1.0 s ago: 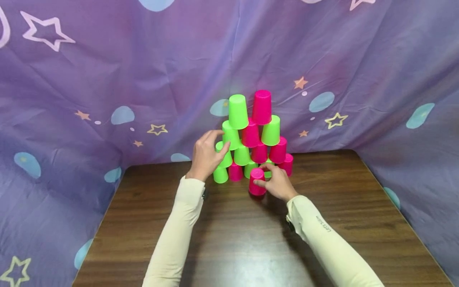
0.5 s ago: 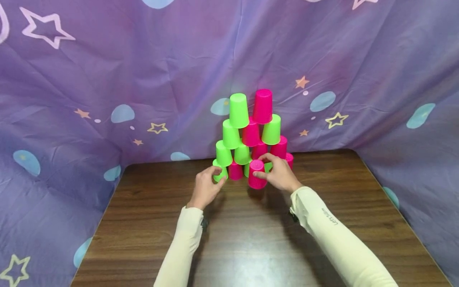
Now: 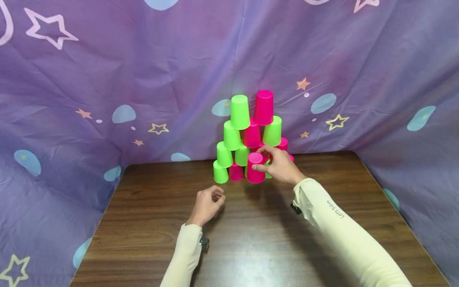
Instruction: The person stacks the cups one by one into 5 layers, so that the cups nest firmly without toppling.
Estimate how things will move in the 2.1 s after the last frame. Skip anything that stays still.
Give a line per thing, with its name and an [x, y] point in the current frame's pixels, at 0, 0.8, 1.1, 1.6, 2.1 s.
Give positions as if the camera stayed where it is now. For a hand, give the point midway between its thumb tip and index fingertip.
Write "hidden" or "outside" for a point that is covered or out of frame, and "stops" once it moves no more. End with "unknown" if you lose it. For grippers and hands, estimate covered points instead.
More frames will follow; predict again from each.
pink plastic cup: [255, 168] [258, 148] [257, 139] [256, 122] [255, 102]
left hand: [230, 193] [230, 200] [229, 202] stops
right hand: [260, 160] [263, 139] [263, 130] [261, 113] [261, 93]

